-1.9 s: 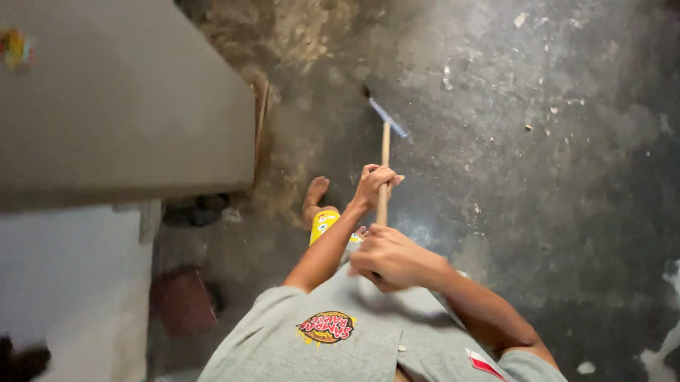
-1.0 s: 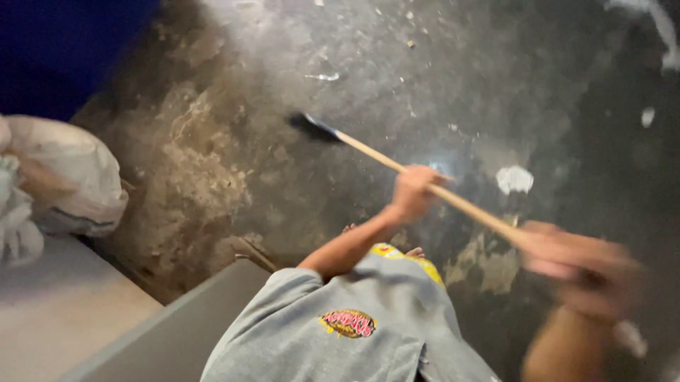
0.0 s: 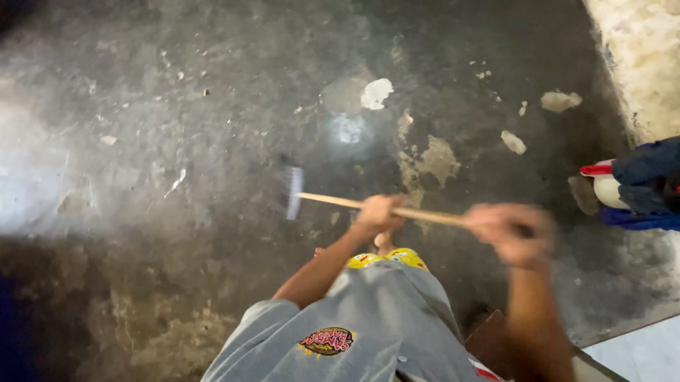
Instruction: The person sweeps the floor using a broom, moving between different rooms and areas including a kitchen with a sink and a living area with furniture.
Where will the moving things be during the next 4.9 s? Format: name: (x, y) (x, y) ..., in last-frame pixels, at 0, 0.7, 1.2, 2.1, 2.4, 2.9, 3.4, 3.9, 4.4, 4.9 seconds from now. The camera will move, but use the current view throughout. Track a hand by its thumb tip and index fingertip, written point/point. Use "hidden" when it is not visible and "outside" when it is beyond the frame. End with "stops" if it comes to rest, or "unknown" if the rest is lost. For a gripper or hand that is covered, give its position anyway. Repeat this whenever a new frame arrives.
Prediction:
wooden-handled broom with blue head: (356, 205) (341, 141) (445, 5) outside outside outside outside outside outside outside
left hand: (401, 215)/(403, 207) (369, 160)/(365, 157) (471, 65)/(482, 52) outside outside outside outside outside outside outside
right hand: (482, 223)/(477, 228) (418, 158)/(415, 161) outside outside outside outside outside outside outside outside

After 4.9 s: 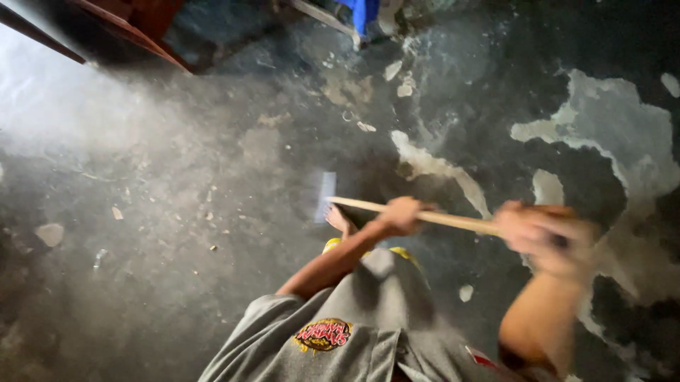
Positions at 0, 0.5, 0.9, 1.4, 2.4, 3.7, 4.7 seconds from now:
wooden-handled broom with blue head: (380, 208) (295, 160) (266, 103) (296, 17) outside outside outside
left hand: (420, 221)/(431, 210) (330, 185)/(334, 176) (312, 116)/(313, 107) (337, 61)/(340, 49) outside outside outside
right hand: (515, 237)/(513, 240) (321, 192)/(322, 192) (347, 93)/(345, 92) (301, 21)/(299, 19) outside outside outside

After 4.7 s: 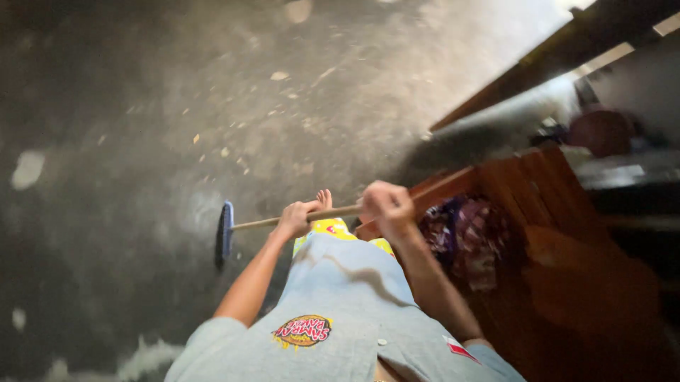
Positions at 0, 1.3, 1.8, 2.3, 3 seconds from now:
wooden-handled broom with blue head: (274, 221) (25, 200) (54, 209) outside outside
left hand: (318, 220)/(327, 213) (129, 180)/(132, 167) (136, 199)/(134, 198) (66, 123)/(65, 113) outside
right hand: (367, 199)/(367, 210) outside (53, 229)/(69, 222) outside outside

